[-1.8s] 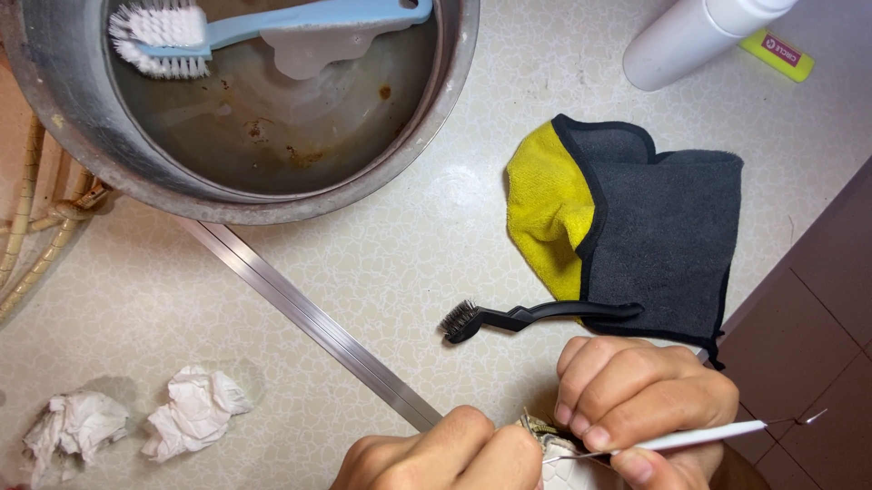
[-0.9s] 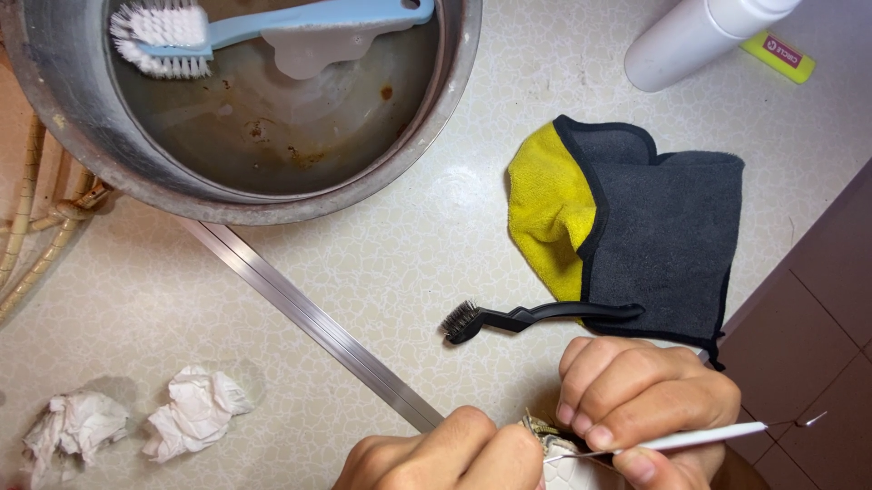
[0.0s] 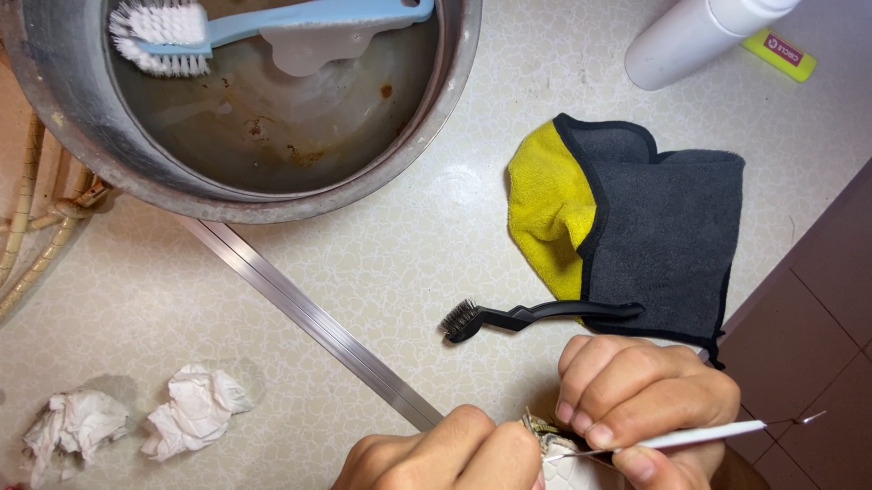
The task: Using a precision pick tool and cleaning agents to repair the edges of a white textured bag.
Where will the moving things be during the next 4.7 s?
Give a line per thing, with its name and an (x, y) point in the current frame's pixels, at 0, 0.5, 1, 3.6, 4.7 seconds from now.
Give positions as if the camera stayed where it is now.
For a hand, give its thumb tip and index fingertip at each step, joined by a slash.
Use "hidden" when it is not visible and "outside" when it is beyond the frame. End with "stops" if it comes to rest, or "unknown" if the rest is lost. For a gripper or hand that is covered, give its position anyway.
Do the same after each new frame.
white-handled dental pick: (688, 437) (699, 470) (716, 471) (649, 317) (686, 335)
white crocodile-textured bag: (567, 465) (564, 475) (568, 472) (577, 480) (576, 474)
left hand: (535, 473)/outside (623, 460)/outside (511, 467)/outside (500, 486)/outside (516, 437)/outside
right hand: (624, 462)/(590, 449) (629, 485)/(611, 466) (640, 484)/(615, 461) (595, 431)/(592, 424) (570, 444)/(614, 417)

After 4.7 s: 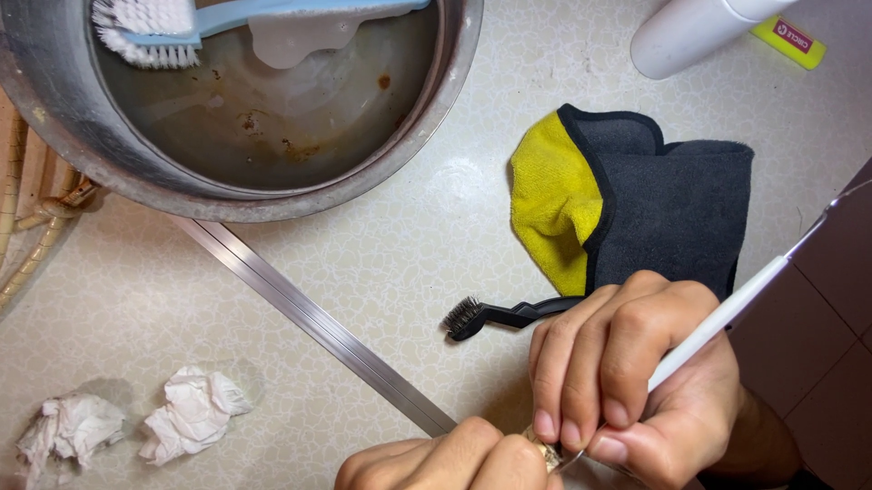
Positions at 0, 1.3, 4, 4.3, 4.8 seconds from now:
white-handled dental pick: (702, 333) (715, 330) (661, 286) stops
right hand: (581, 447)/(626, 418) (662, 362)/(588, 394) (606, 387)/(632, 353) (601, 383)/(631, 349) (616, 392)/(634, 348)

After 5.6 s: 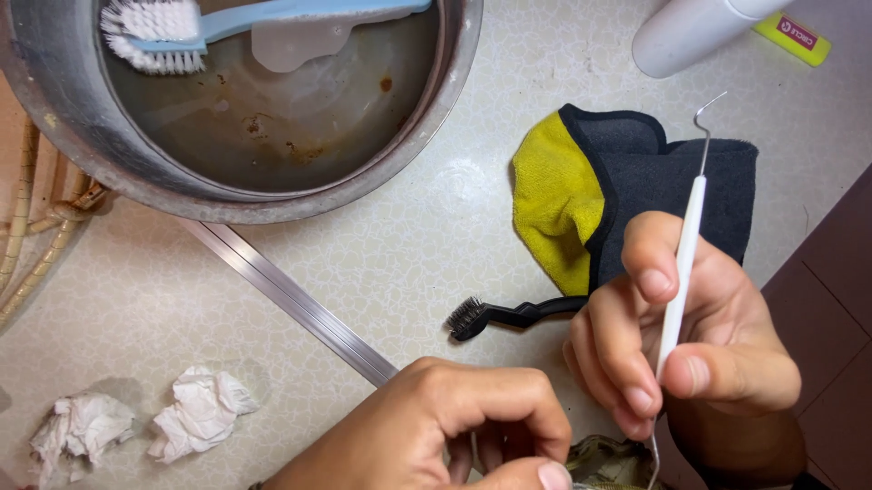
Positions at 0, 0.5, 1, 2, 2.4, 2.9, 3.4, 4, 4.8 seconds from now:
white-handled dental pick: (680, 278) (717, 281) (690, 292) (637, 279) (641, 282) stops
white crocodile-textured bag: (606, 470) (645, 473) (612, 473) (558, 472) stops
left hand: (569, 477)/(536, 480) (528, 456)/(550, 476) (554, 459)/outside (543, 418)/(577, 474) (547, 419)/(581, 474) stops
right hand: (669, 373)/(663, 305) (719, 384)/(710, 311) (660, 397)/(661, 355) (611, 375)/(570, 290) (612, 376)/(580, 297) (614, 379)/(583, 300) (612, 378)/(585, 300) (614, 378)/(592, 299) (616, 381)/(592, 303)

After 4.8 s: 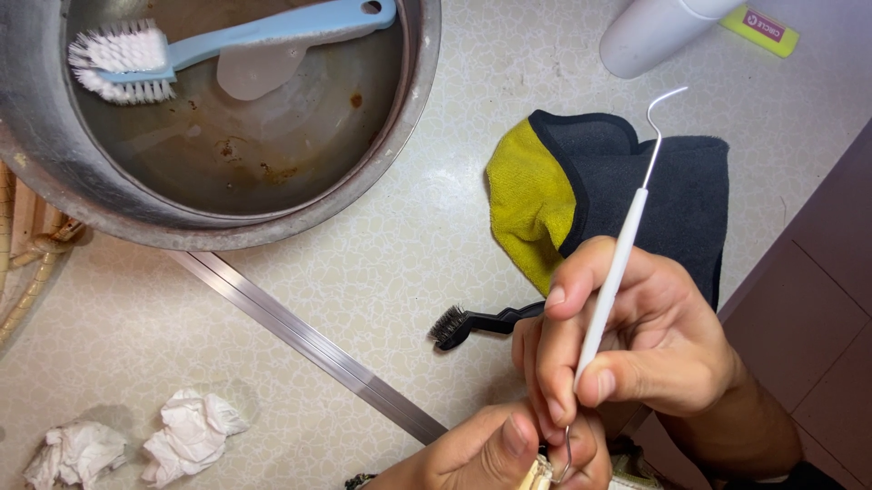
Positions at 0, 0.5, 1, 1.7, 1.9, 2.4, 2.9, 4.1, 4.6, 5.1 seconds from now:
white crocodile-textured bag: (540, 476) (540, 476) (539, 476) (539, 476) (538, 475) (538, 476) (538, 476) (485, 457) (435, 433) (427, 448)
left hand: (525, 426)/(569, 476) (522, 431)/(570, 479) (521, 430)/(570, 479) (523, 430)/(570, 481) (523, 431)/(573, 480) (525, 428)/(572, 479) (522, 430)/(571, 482) (464, 314)/(492, 385) (416, 267)/(451, 324) (403, 317)/(443, 346)
right hand: (586, 385)/(560, 309) (587, 384)/(564, 308) (588, 385)/(570, 310) (587, 386)/(574, 316) (588, 385)/(574, 314) (589, 389)/(577, 316) (588, 386)/(575, 314) (866, 440)/(842, 451) unknown

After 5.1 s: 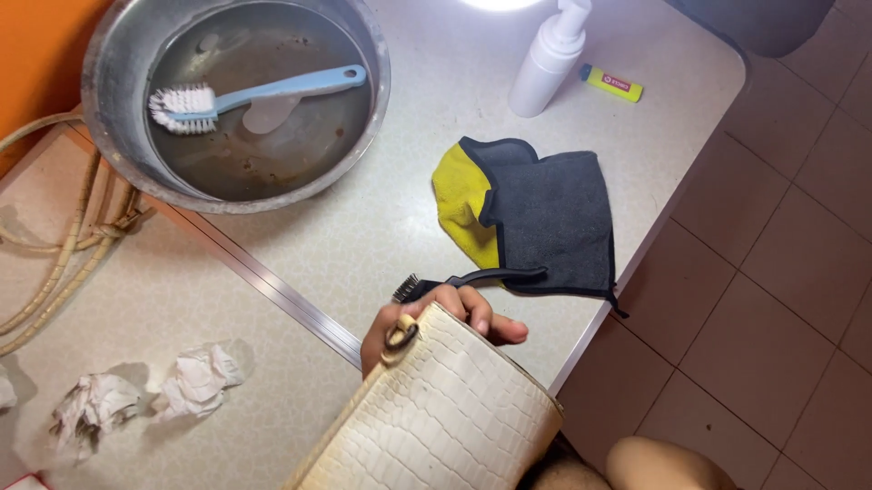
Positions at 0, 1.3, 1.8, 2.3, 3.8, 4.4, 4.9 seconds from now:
white-handled dental pick: hidden hidden hidden (814, 360) (612, 287) (570, 322) (571, 346)
white crocodile-textured bag: (436, 422) (500, 443) (498, 456) outside outside (505, 467) (504, 465)
white foam pump bottle: (548, 63) (593, 411) (572, 420) (731, 302) (656, 83) stops
left hand: (413, 310)/(450, 331) (470, 438)/(499, 443) (481, 434)/(503, 433) (473, 450)/(504, 452) outside/(497, 465) (384, 485)/(483, 455) (383, 483)/(487, 452)

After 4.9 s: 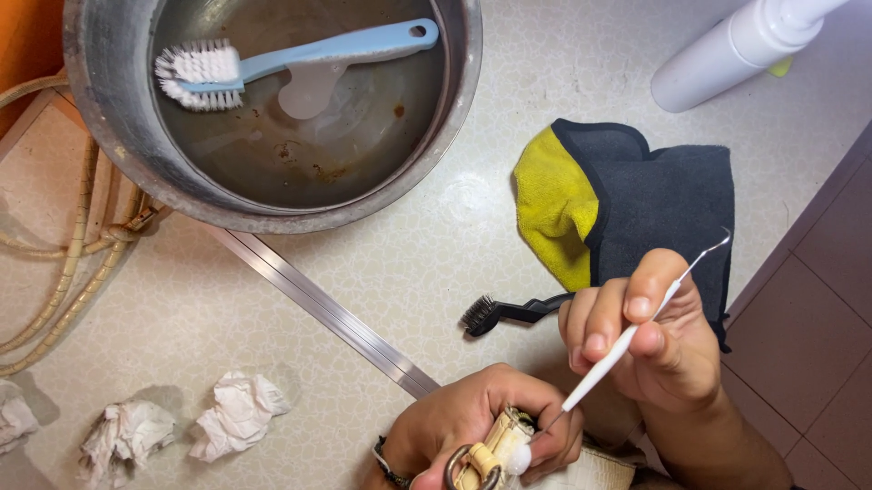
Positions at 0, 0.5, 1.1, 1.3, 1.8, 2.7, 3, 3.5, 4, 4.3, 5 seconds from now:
white-handled dental pick: (620, 346) (612, 333) (618, 336) (622, 339) (610, 309) (617, 331) (619, 326) (611, 335) (621, 316) (672, 242) (624, 271)
white crocodile-textured bag: (548, 472) (547, 477) (547, 474) (549, 475) (539, 467) (540, 466) (538, 462) (539, 463) (536, 461) (525, 451) (530, 453)
left hand: (420, 488)/(526, 455) outside/(529, 463) (468, 478)/(525, 461) (462, 486)/(519, 454) (410, 480)/(522, 442) (425, 471)/(516, 443) (443, 459)/(521, 446) (449, 462)/(525, 447) (452, 471)/(544, 438) (444, 445)/(537, 418) (440, 449)/(529, 410)
right hand: (642, 340)/(640, 318) (635, 326)/(632, 306) (641, 328)/(633, 307) (651, 332)/(643, 308) (634, 295)/(627, 275) (636, 315)/(632, 295) (642, 320)/(642, 298) (632, 319)/(624, 293) (668, 280)/(638, 300) (678, 294)/(635, 243) (612, 313)/(608, 298)

